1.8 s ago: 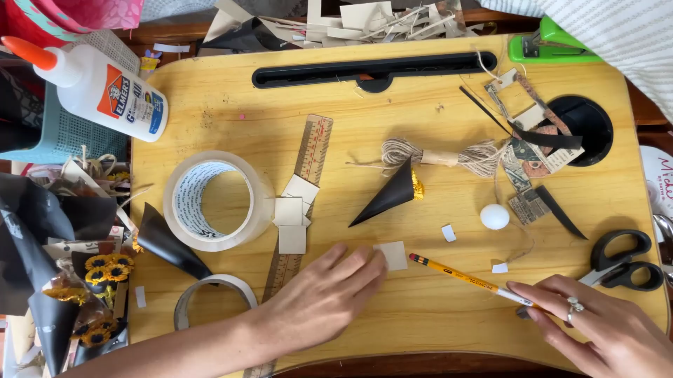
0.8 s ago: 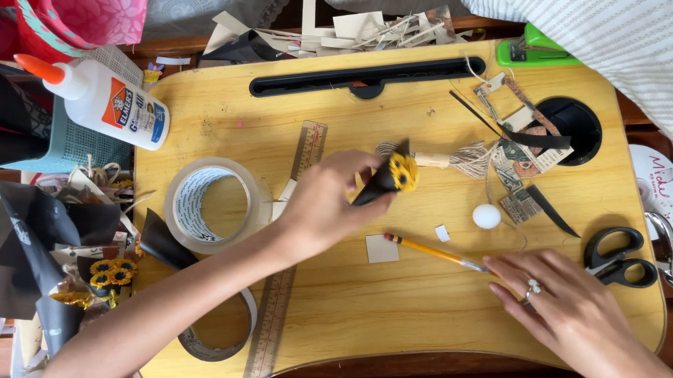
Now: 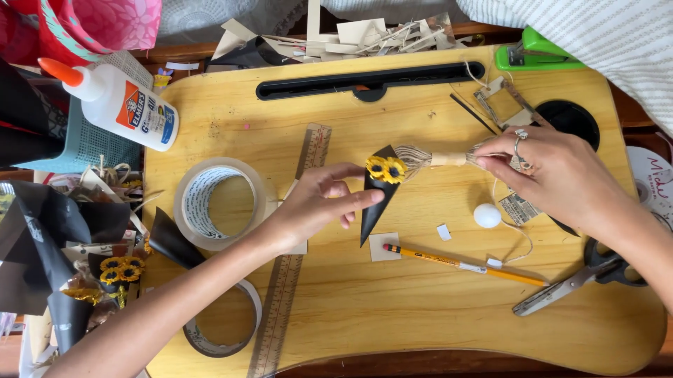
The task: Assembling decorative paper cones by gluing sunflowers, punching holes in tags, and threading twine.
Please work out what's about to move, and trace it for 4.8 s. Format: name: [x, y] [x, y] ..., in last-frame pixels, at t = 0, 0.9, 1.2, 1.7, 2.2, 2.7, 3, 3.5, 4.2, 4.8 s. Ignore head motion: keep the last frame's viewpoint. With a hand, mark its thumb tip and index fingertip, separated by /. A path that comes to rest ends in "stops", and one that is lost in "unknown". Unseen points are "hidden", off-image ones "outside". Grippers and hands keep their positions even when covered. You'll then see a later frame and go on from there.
black paper cone with sunflowers: [381, 186] [406, 157] [427, 161] [424, 152] [394, 143] [365, 178] [333, 226] [338, 240] [347, 261] [347, 261]
bundle of twine: [448, 159] [443, 150] [461, 151] [446, 154] [431, 157] [423, 180] [421, 181] [461, 143] [479, 120] [482, 193]
left hand: [376, 199]/[381, 180] [400, 181]/[402, 156] [417, 197]/[421, 161] [421, 188]/[425, 151] [398, 165]/[397, 132] [356, 204]/[359, 166] [329, 247]/[328, 213] [415, 234]/[397, 190] [409, 185]/[405, 195] [331, 211]/[330, 223]
right hand: [485, 165]/[481, 157] [495, 129]/[487, 132] [465, 128]/[458, 152] [440, 169]/[424, 171] [457, 167]/[445, 155] [473, 180]/[450, 162] [431, 203]/[430, 179] [445, 178]/[456, 163] [461, 144]/[457, 143] [483, 215]/[475, 192]

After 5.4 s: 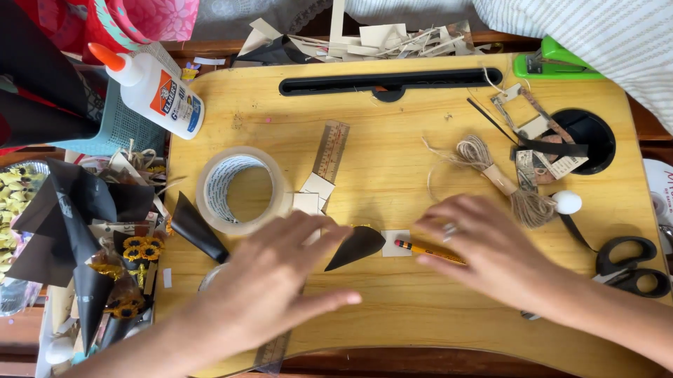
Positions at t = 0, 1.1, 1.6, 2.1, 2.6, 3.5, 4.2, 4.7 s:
black paper cone with sunflowers: [357, 246] [368, 167] [371, 184] stops
square cardboard tag: [396, 244] [386, 230] [389, 234] [365, 236] [325, 263] [229, 349] [242, 327] [321, 278]
metal hole punch: [667, 247] hidden hidden hidden hidden outside outside [672, 256]
left hand: [360, 300]/[349, 232] [344, 181]/[349, 169] [331, 196]/[355, 229] [305, 313]/[311, 314] [312, 277]/[322, 274] [230, 344]/[232, 339] [238, 326]/[245, 339] [306, 291]/[321, 280]
right hand: [420, 259]/[413, 228] [394, 241]/[382, 217] [395, 245]/[390, 220] [372, 239]/[365, 237] [455, 221]/[446, 218] [670, 288]/outside outside unknown

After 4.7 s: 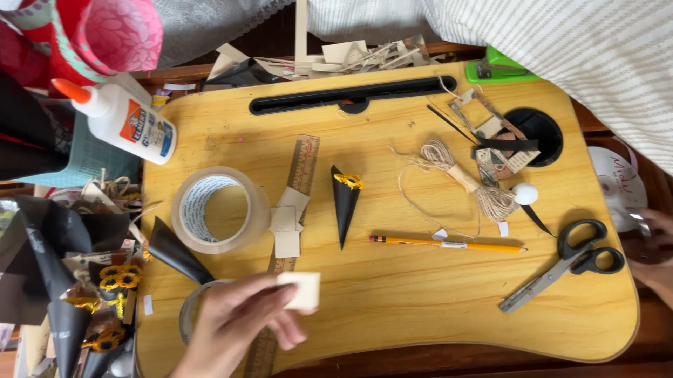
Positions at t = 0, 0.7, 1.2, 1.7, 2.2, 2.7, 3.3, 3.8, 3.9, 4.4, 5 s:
square cardboard tag: [300, 290] [423, 229] [422, 238] [432, 225] [416, 210] [428, 212] [449, 217] [451, 222] [451, 222] [442, 215] [453, 178]
metal hole punch: [622, 237] [557, 179] [480, 153] [441, 162] [481, 140] [499, 144] [517, 167] [518, 165] [518, 164] [509, 156] [514, 125]
left hand: [286, 304]/[300, 292] [406, 230]/[423, 237] [416, 240]/[420, 236] [430, 232]/[427, 223] [420, 216]/[414, 215] [434, 219]/[425, 224] [449, 229]/[445, 227] [456, 230]/[449, 233] [456, 230]/[448, 233] [477, 230]/[465, 170] [465, 185]/[465, 134]

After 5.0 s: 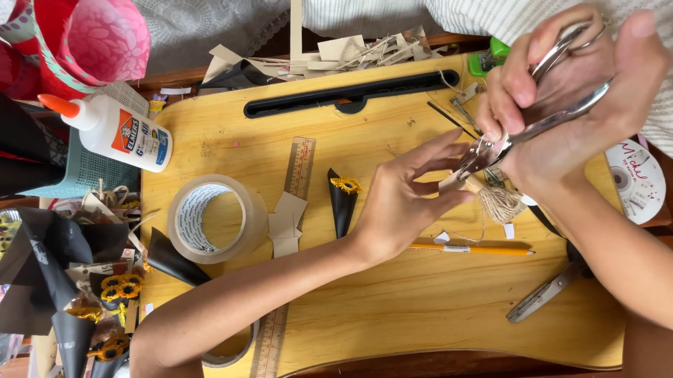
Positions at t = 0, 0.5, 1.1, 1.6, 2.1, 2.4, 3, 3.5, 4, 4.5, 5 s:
square cardboard tag: [452, 183] [442, 182] [373, 250] [372, 247] [360, 239] [394, 242] [412, 257] [423, 258] [420, 254] [415, 265] [420, 258]
metal hole punch: [510, 136] [565, 124] [664, 208] [643, 210] stops
left hand: [466, 190]/[465, 136] [450, 197]/[446, 161] [360, 247]/[367, 240] [359, 245]/[360, 244] [348, 238]/[350, 235] [378, 246]/[380, 239] [398, 256]/[400, 241] [409, 256]/[411, 242] [407, 249]/[413, 229] [409, 255]/[414, 236] [411, 255]/[412, 249]
right hand: [644, 21]/[537, 60] outside/[562, 31] [625, 209]/[646, 174] [487, 204]/[466, 183] [428, 203]/[414, 193] [440, 220]/[424, 202] [435, 229]/[419, 216] [430, 239]/[415, 228] [429, 247]/[408, 231] [427, 245]/[447, 239] [442, 236]/[415, 225]

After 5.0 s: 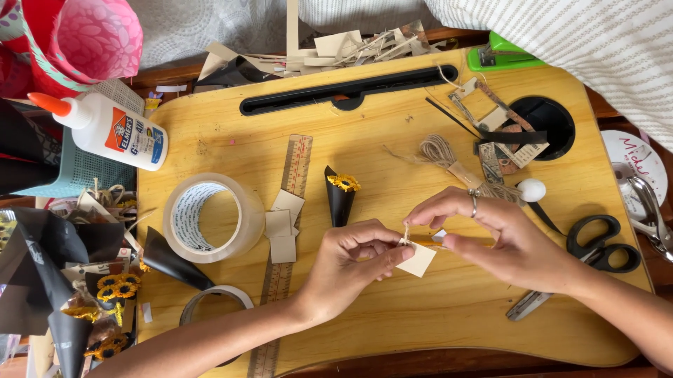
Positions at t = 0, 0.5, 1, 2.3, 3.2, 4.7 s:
square cardboard tag: [417, 259] [424, 269] [427, 259] [425, 258] [442, 270] [442, 260]
black-handled scissors: [582, 260] [582, 260] [582, 260] [572, 267] [499, 248] [501, 240]
left hand: [408, 256]/[409, 250] [420, 263]/[424, 254] [420, 250]/[426, 244] [427, 241]/[431, 237] [432, 247]/[440, 243] [433, 246]/[440, 236]
right hand: [440, 238]/[412, 227] [420, 243]/[422, 246] [425, 236]/[420, 236] [618, 259]/[578, 242] [526, 271]/[536, 232] [523, 265]/[547, 226]

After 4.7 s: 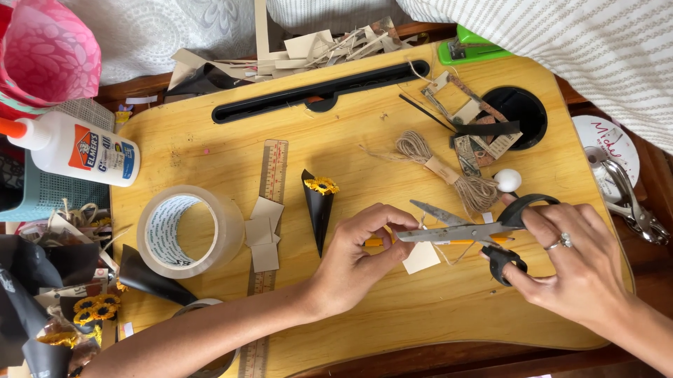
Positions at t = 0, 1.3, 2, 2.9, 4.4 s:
square cardboard tag: [421, 257] [426, 255] [435, 254] [450, 249] [435, 240]
black-handled scissors: [480, 232] [486, 241] [464, 235] [477, 228] [493, 220]
left hand: [411, 243]/[417, 233] [421, 245]/[421, 237] [433, 246]/[437, 241] [420, 233]/[427, 224] [427, 235]/[430, 237]
right hand: [504, 255]/[524, 215] [495, 265]/[510, 223] [487, 251]/[487, 217] [482, 260]/[491, 211] [491, 254]/[513, 200]

